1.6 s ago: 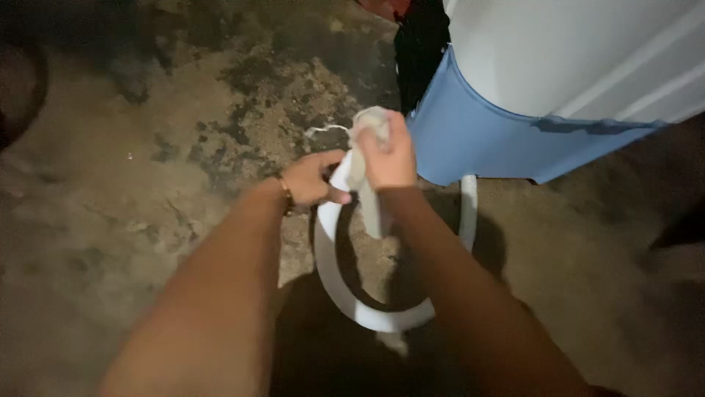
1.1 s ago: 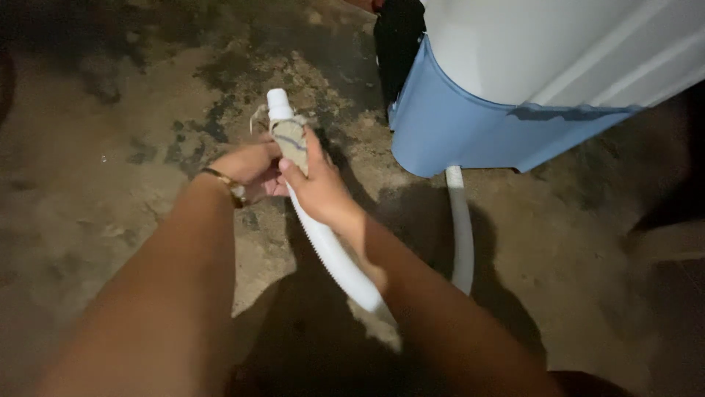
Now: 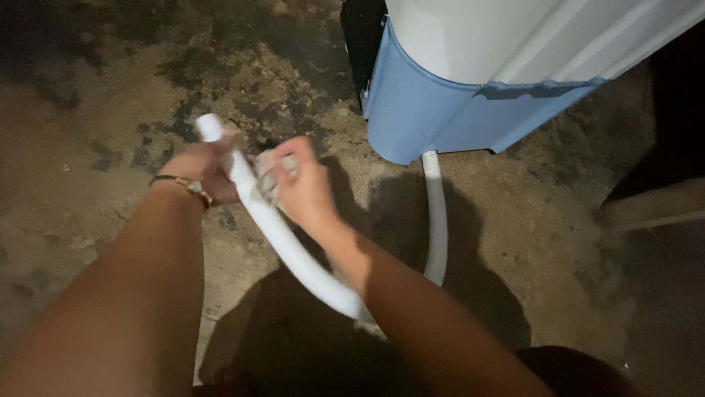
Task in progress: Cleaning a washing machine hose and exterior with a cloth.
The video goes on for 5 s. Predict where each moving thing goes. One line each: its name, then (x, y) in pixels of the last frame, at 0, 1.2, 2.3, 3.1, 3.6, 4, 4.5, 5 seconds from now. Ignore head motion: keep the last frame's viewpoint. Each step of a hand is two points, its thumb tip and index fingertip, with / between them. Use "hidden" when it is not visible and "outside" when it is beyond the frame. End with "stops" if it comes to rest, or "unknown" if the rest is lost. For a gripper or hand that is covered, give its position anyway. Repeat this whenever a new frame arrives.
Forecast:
white corrugated drain hose: (314, 278) (324, 249) (325, 277) (337, 283) (320, 239) (325, 245) (329, 245) (327, 219)
beige striped cloth: (273, 176) (259, 151) (287, 139) (296, 139) (312, 124) (290, 144) (275, 146) (320, 119)
left hand: (233, 132)/(243, 150) (211, 133)/(236, 140) (269, 115)/(299, 128) (307, 159)/(313, 164) (233, 83)/(266, 101) (216, 58)/(254, 62) (219, 63)/(259, 77) (216, 61)/(243, 67)
right hand: (261, 171)/(270, 159) (268, 146)/(287, 134) (264, 145)/(298, 102) (282, 126)/(291, 112) (320, 98)/(328, 104) (290, 132)/(296, 163) (254, 166)/(283, 113) (306, 124)/(310, 124)

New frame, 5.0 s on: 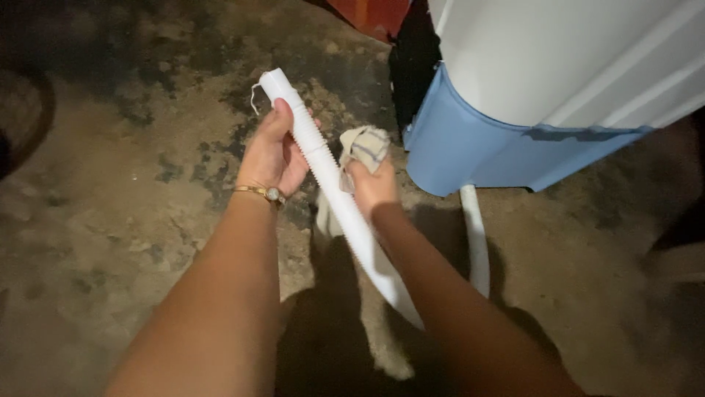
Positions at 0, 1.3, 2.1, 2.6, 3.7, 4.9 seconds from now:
white corrugated drain hose: (363, 247) (390, 265) (372, 246) (353, 206) (367, 241) (294, 183)
beige striped cloth: (361, 152) (352, 182) (344, 184) (398, 119) (335, 209) (304, 207)
left hand: (278, 100)/(300, 105) (316, 121)/(330, 129) (254, 99)/(281, 94) (259, 102)/(278, 113) (294, 105)/(313, 128) (282, 132)/(284, 142)
right hand: (349, 156)/(351, 156) (346, 162)/(361, 151) (323, 189)/(328, 189) (371, 114)/(409, 107) (319, 196)/(322, 189) (305, 225)/(319, 193)

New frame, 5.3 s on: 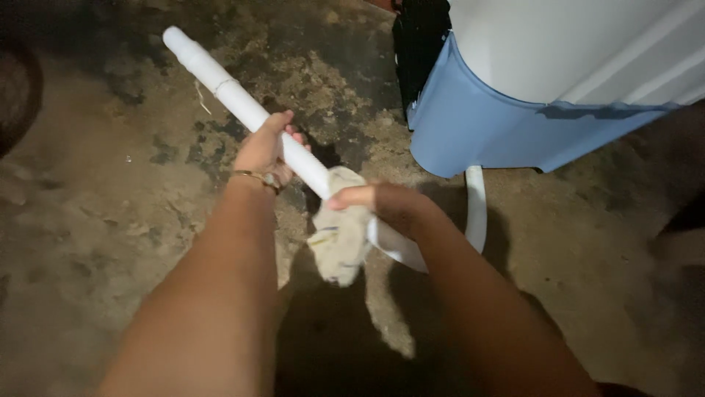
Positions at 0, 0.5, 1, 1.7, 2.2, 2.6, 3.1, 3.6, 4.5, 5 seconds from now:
white corrugated drain hose: (312, 172) (288, 160) (316, 160) (309, 159) (275, 156) (276, 121) (236, 120) (237, 134) (244, 120) (248, 97)
beige striped cloth: (342, 229) (322, 159) (332, 190) (346, 207) (365, 221) (352, 195) (400, 205) (398, 212) (423, 209) (421, 137)
left hand: (289, 112)/(286, 121) (247, 115)/(257, 128) (303, 120)/(299, 127) (285, 110)/(289, 114) (198, 82)/(219, 102) (304, 106)/(310, 126) (251, 94)/(269, 114) (241, 105)/(264, 123) (252, 96)/(280, 119) (256, 82)/(295, 102)
right hand: (329, 210)/(325, 203) (324, 176)/(324, 152) (332, 199)/(345, 171) (335, 211)/(331, 188) (353, 224)/(347, 198) (338, 202)/(356, 162) (406, 212)/(409, 182) (397, 191)/(398, 176) (431, 209)/(433, 179) (438, 105)/(460, 111)

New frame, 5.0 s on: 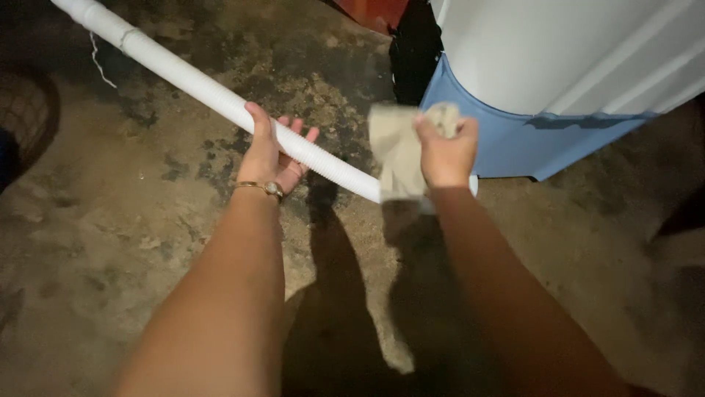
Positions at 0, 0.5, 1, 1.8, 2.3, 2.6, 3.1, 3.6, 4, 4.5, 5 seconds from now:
white corrugated drain hose: (242, 115) (246, 105) (221, 116) (228, 115) (232, 119) (228, 115) (224, 124) (224, 127) (219, 133) (225, 132) (230, 139)
beige striped cloth: (405, 149) (323, 170) (397, 187) (360, 143) (378, 206) (438, 183) (370, 171) (416, 203) (332, 162) (439, 195) (440, 205)
left hand: (249, 102)/(287, 119) (254, 102)/(292, 114) (224, 106)/(263, 111) (230, 109)/(275, 127) (228, 110)/(270, 125) (227, 108)/(272, 124) (215, 115)/(262, 123) (218, 119)/(267, 129) (211, 121)/(257, 127) (214, 123)/(262, 135) (206, 123)/(246, 134)
right hand: (419, 120)/(441, 124) (324, 210)/(319, 163) (400, 198)/(394, 174) (376, 137)/(382, 114) (374, 221)/(379, 201) (442, 177)/(465, 169) (367, 186)/(365, 164) (414, 173)/(410, 166) (322, 177)/(326, 148) (438, 199)/(428, 194) (459, 201)/(457, 197)

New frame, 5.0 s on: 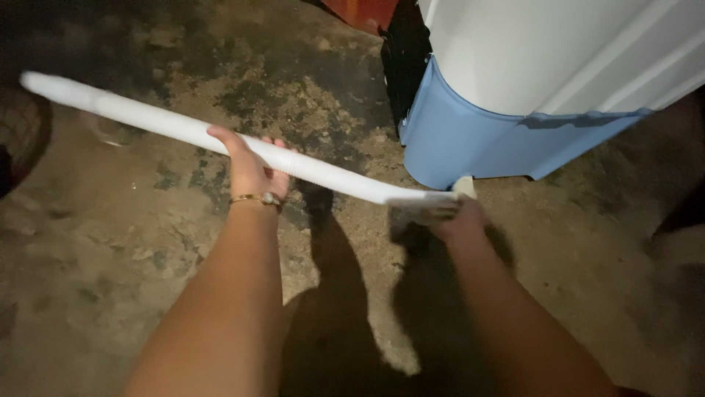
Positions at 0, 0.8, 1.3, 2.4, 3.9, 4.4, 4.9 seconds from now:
white corrugated drain hose: (231, 143) (228, 128) (233, 149) (251, 163) (267, 184) (268, 187) (266, 190)
beige striped cloth: (443, 205) (372, 191) (436, 199) (403, 217) (433, 207) (449, 204) (457, 198)
left hand: (207, 129)/(248, 139) (233, 115)/(255, 126) (227, 138)/(249, 143) (262, 142)/(274, 176) (282, 176)/(294, 191) (284, 176)/(290, 187) (285, 181)/(293, 200)
right hand: (463, 201)/(460, 197) (379, 190)/(375, 172) (433, 201)/(442, 192) (425, 200)/(414, 201) (448, 213)/(445, 202) (454, 207)/(465, 195) (465, 205)/(474, 183)

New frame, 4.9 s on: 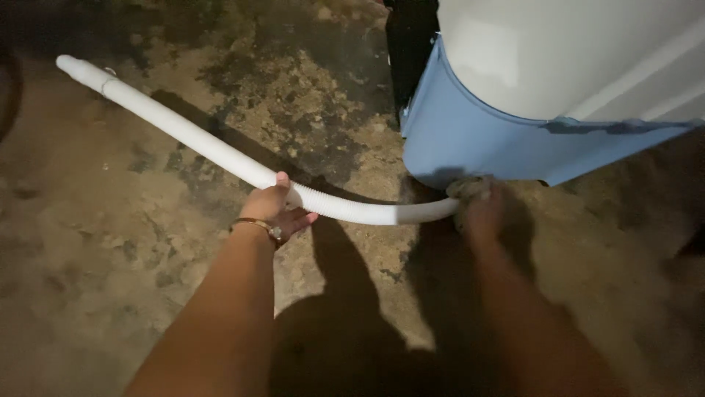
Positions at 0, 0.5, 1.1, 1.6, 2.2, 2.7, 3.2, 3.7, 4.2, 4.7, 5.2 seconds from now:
white corrugated drain hose: (262, 178) (266, 174) (280, 174) (284, 176) (273, 178) (272, 177) (272, 166) (279, 165) (275, 180) (275, 193) (262, 178)
beige striped cloth: (467, 194) (460, 194) (453, 211) (464, 199) (452, 212) (427, 202) (350, 197) (416, 205) (472, 200) (469, 200) (433, 206)
left hand: (282, 169)/(292, 189) (289, 167)/(292, 186) (296, 165)/(307, 180) (302, 170)/(310, 182) (289, 172)/(300, 188) (290, 168)/(298, 180) (295, 155)/(303, 166) (294, 155)/(306, 172) (289, 170)/(300, 185) (292, 187)/(297, 196) (286, 176)/(288, 187)
right hand: (475, 201)/(487, 179) (463, 194)/(463, 193) (470, 185)/(463, 195) (467, 178)/(472, 183) (475, 188)/(466, 193) (407, 184)/(391, 187) (363, 176)/(352, 175) (430, 176)/(414, 180) (461, 189)/(463, 195) (462, 192)/(481, 188) (438, 197)/(464, 200)

